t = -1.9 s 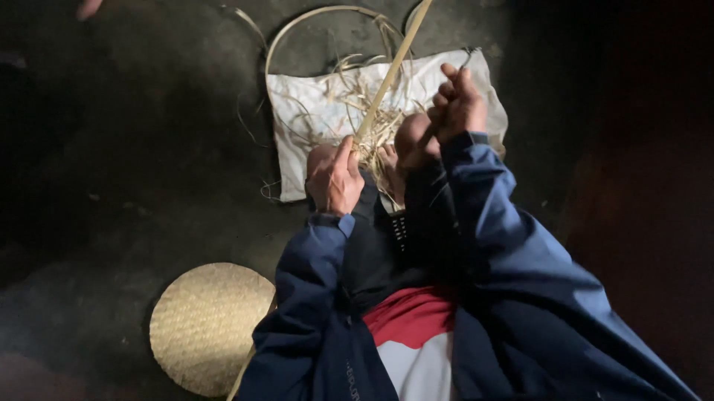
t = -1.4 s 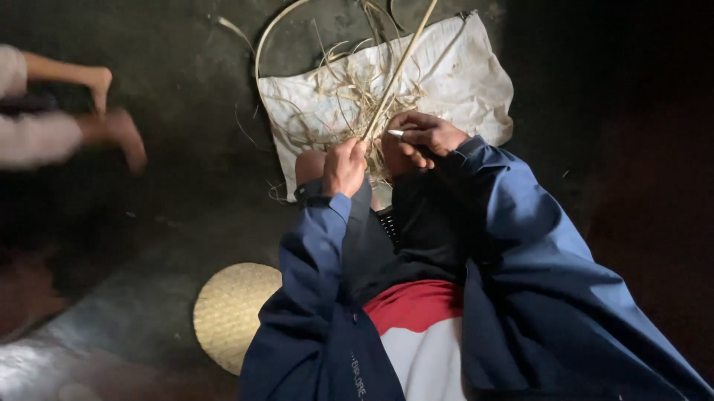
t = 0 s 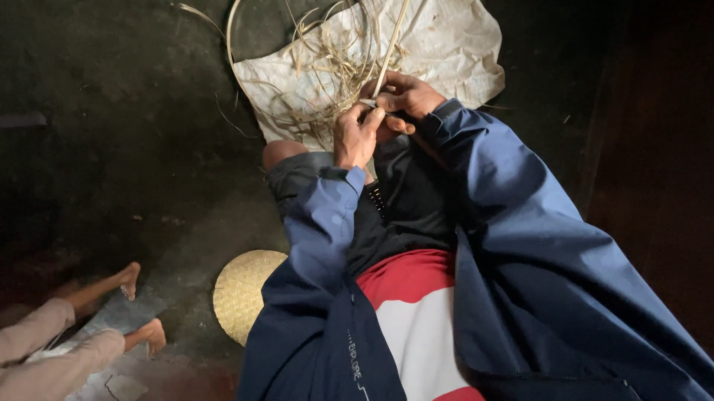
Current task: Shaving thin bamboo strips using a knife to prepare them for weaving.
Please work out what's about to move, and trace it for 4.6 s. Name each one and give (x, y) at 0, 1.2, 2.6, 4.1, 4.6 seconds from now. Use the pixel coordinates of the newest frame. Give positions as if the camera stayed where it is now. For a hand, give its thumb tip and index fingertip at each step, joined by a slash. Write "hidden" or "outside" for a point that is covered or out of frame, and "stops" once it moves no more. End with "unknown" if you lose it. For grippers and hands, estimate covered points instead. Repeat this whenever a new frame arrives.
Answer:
long bamboo strip: (375, 96) (374, 98) (360, 147) (368, 127) (376, 110)
knife with wooden handle: (399, 118) (409, 113) (406, 101) (404, 105) (404, 118)
left hand: (380, 110)/(378, 112) (368, 111)/(372, 112) (344, 195)/(346, 192) (372, 121)/(383, 126) (384, 114)/(392, 108)
right hand: (377, 103)/(367, 94) (382, 96)/(373, 85) (384, 83)/(392, 82) (386, 90)/(386, 86) (380, 108)/(372, 87)

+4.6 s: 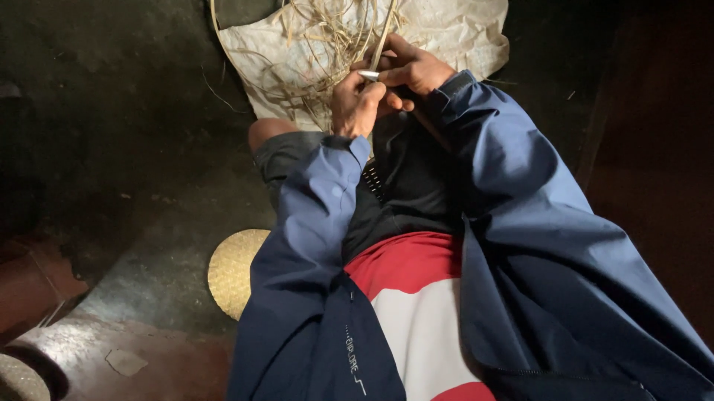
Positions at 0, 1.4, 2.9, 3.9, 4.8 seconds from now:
long bamboo strip: (371, 85) (364, 104) (342, 124) (342, 158) (355, 134)
knife with wooden handle: (402, 94) (402, 83) (418, 68) (418, 54) (420, 59)
left hand: (380, 89)/(389, 82) (363, 108)/(361, 131) (329, 154)/(339, 189) (319, 202)/(329, 207) (343, 142)/(360, 145)
right hand: (376, 82)/(368, 58) (384, 71)/(376, 63) (407, 35)/(403, 17) (408, 17)/(403, 18) (402, 20)/(401, 41)

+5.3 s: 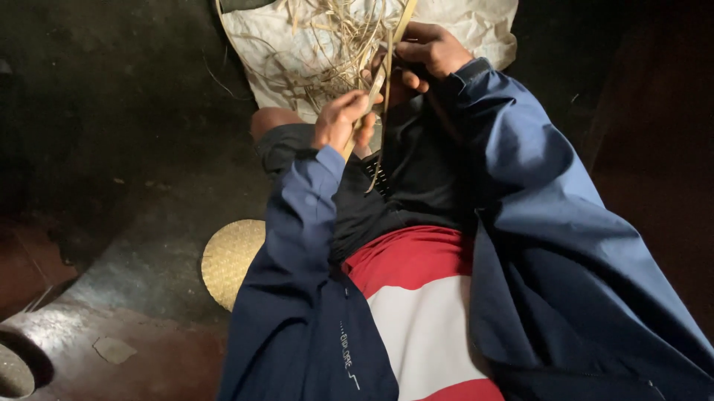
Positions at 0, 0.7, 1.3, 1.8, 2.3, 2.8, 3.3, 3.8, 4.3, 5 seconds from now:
long bamboo strip: (369, 102) (384, 69) (376, 90) (372, 103) (354, 147) (378, 80) (363, 119) (356, 139) (354, 151) (361, 122)
knife with wooden handle: (416, 74) (415, 89) (414, 80) (414, 80) (423, 58) (417, 79) (419, 69) stops
left hand: (368, 97)/(381, 100) (392, 74)/(392, 83) (390, 78)/(374, 118) (367, 124)/(369, 121) (336, 186)/(335, 216) (372, 95)/(378, 75) (353, 148)/(349, 172) (337, 189)/(333, 214) (324, 221)/(324, 249) (350, 136)/(356, 172)
right hand: (394, 50)/(383, 48) (391, 77)/(382, 54) (392, 65)/(383, 60) (392, 63)/(387, 60) (405, 39)/(408, 41) (392, 66)/(397, 59) (399, 49)/(400, 47) (402, 47)/(402, 42) (407, 43)/(407, 39) (399, 44)/(398, 48)

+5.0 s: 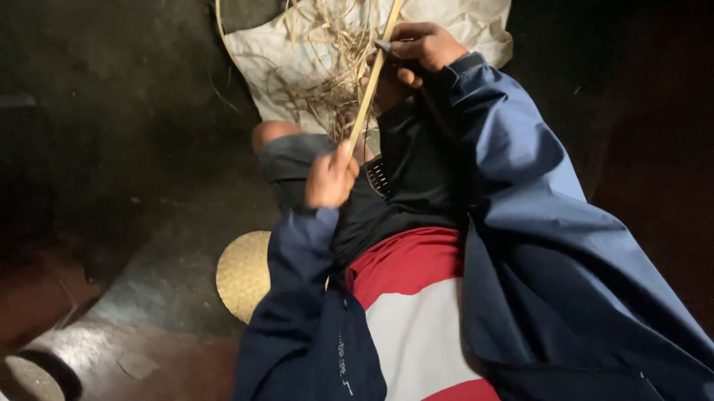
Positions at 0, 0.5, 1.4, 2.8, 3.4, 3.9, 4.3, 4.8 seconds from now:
long bamboo strip: (357, 128) (378, 89) (380, 63) (377, 75) (373, 90) (369, 105) (379, 87) (364, 121)
knife with wooden handle: (411, 67) (417, 64) (410, 91) (410, 85) (412, 74) (414, 75) (418, 72) (417, 67)
left hand: (347, 142)/(356, 178) (374, 97)/(383, 105) (388, 80)/(387, 80) (385, 74)/(372, 96) (375, 99)/(370, 125) (359, 133)/(364, 153) (370, 85)/(375, 105) (347, 148)/(351, 158)
right hand: (389, 50)/(388, 54) (399, 42)/(392, 43) (387, 76)/(376, 52) (386, 66)/(385, 64) (385, 56)/(385, 53) (391, 58)/(392, 56) (393, 50)/(397, 46) (387, 50)/(392, 47)

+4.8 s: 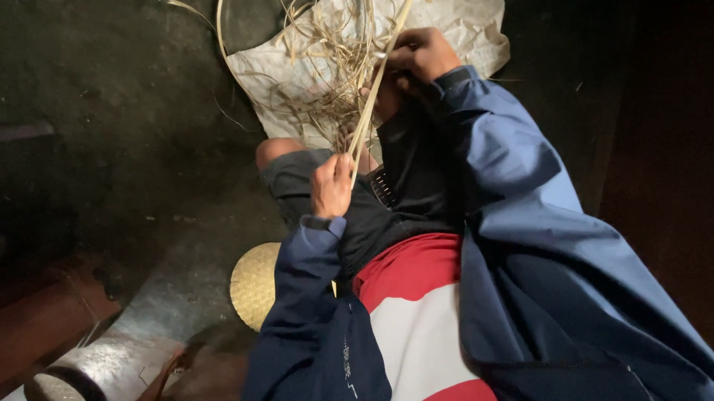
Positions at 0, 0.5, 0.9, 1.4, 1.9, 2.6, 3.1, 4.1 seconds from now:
long bamboo strip: (361, 131) (424, 118) (453, 69) (359, 115) (358, 122) (344, 137) (343, 142) (334, 155)
knife with wooden handle: (411, 76) (511, 51) (554, 32) (413, 74) (420, 79) (416, 88) (419, 76) (431, 78)
left hand: (347, 159)/(352, 168) (414, 117)/(418, 90) (470, 67)/(462, 73) (356, 120)/(353, 130) (355, 124)/(360, 133) (335, 148)/(343, 156) (329, 159)/(339, 166) (331, 163)/(327, 176)
right hand: (379, 62)/(385, 59) (496, 32)/(489, 18) (552, 4)/(556, 3) (385, 54)/(395, 55) (393, 57)/(397, 56) (387, 70)/(390, 67) (405, 55)/(403, 69) (409, 60)/(408, 67)

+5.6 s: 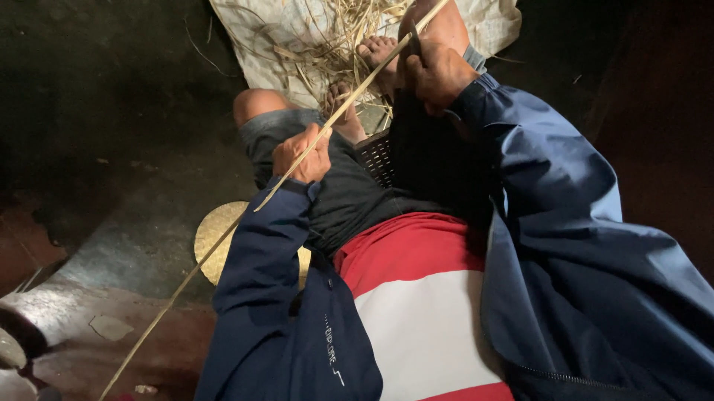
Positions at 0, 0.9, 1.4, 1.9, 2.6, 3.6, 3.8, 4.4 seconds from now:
long bamboo strip: (329, 125) (333, 127) (331, 125) (337, 123) (335, 122) (358, 83) (348, 99) (336, 123)
knife with wooden handle: (424, 69) (409, 75) (414, 58) (380, 91) (409, 45) (415, 13) outside outside
left hand: (329, 132)/(318, 143) (334, 128)/(319, 121) (336, 130)/(323, 140) (336, 127)/(326, 141) (327, 142)/(324, 137) (357, 99)/(351, 79) (343, 120)/(347, 112) (318, 167)/(320, 153)
right hand: (411, 57)/(408, 72) (402, 52)/(405, 47) (404, 54)/(403, 69) (384, 105)/(388, 108) (382, 38)/(385, 47) (386, 5)/(389, 20) outside outside

